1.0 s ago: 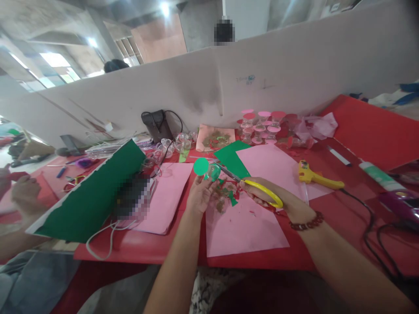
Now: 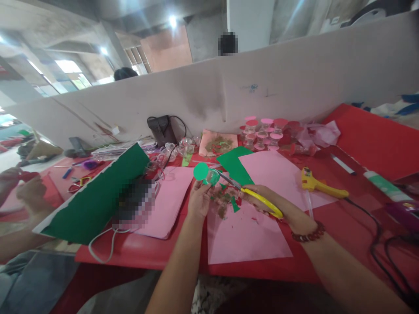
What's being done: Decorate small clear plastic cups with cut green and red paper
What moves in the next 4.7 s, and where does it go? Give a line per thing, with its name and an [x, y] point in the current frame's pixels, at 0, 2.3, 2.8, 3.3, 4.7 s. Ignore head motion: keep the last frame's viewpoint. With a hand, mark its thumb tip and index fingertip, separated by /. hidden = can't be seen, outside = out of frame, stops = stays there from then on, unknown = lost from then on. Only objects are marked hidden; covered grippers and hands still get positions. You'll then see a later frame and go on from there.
clear plastic cup with green paper disc: [206, 174] [210, 180] [213, 184] [212, 182] [208, 183]
scissors with yellow and red handles: [249, 193] [250, 196] hidden hidden [254, 202]
left hand: [211, 184]/[202, 180] [220, 186]/[216, 181] [226, 188]/[222, 184] [224, 189]/[220, 184] [216, 187]/[209, 180]

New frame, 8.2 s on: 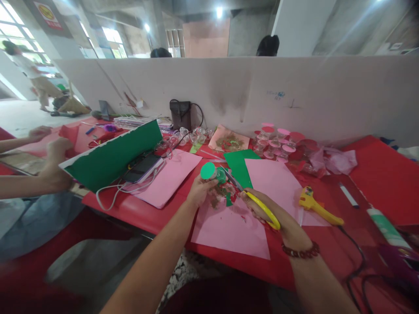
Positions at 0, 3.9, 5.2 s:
clear plastic cup with green paper disc: [213, 174] [210, 173] [235, 175]
scissors with yellow and red handles: [252, 201] [256, 200] [279, 194]
left hand: [219, 181]/[216, 177] [215, 177]/[211, 174] [238, 184]/[234, 174]
right hand: [248, 196]/[240, 199] [245, 190]/[243, 196] [231, 177]/[229, 173]

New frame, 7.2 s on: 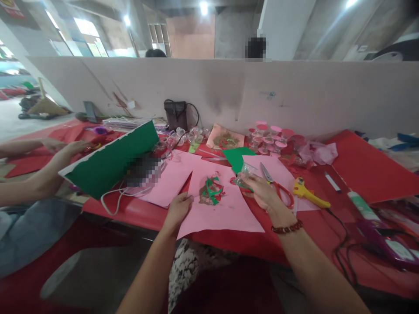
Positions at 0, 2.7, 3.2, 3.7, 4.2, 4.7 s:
clear plastic cup with green paper disc: [247, 177] [257, 180] [278, 183] [277, 179] [276, 175] hidden
pink paper sheet: [217, 201] [127, 256] [199, 229] [213, 202] [223, 194] [230, 190]
left hand: [197, 198]/[193, 202] [132, 196]/[127, 194] [185, 188]/[183, 191] [193, 182]/[193, 174] [206, 175]/[205, 170] [216, 169]/[216, 174]
right hand: [240, 174]/[238, 175] [251, 181]/[248, 178] [273, 182]/[267, 180] [272, 178]/[266, 175] [272, 172]/[267, 170] unknown

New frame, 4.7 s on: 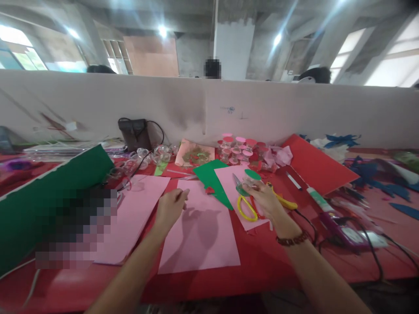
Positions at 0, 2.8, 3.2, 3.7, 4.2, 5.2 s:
clear plastic cup with green paper disc: hidden hidden [182, 176] [194, 182] [210, 182] [229, 159]
green paper sheet: [211, 177] [208, 173] [209, 182] [206, 206] [203, 208] [203, 208]

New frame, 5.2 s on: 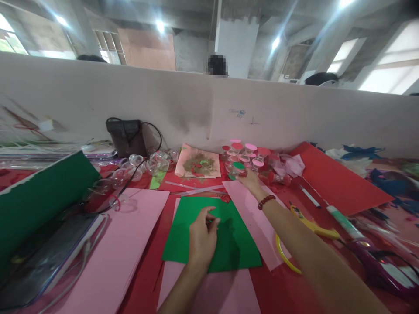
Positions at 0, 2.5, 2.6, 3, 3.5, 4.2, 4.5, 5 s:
small clear plastic cup: hidden hidden hidden [117, 213] [209, 209] [211, 228] stops
right hand: [238, 176]/[240, 172] [217, 237]/[205, 240] [215, 239]/[205, 241] [214, 242]/[202, 245] [222, 221]/[220, 202] [220, 224]/[215, 216] [219, 227]/[214, 221] [221, 221]/[221, 220]

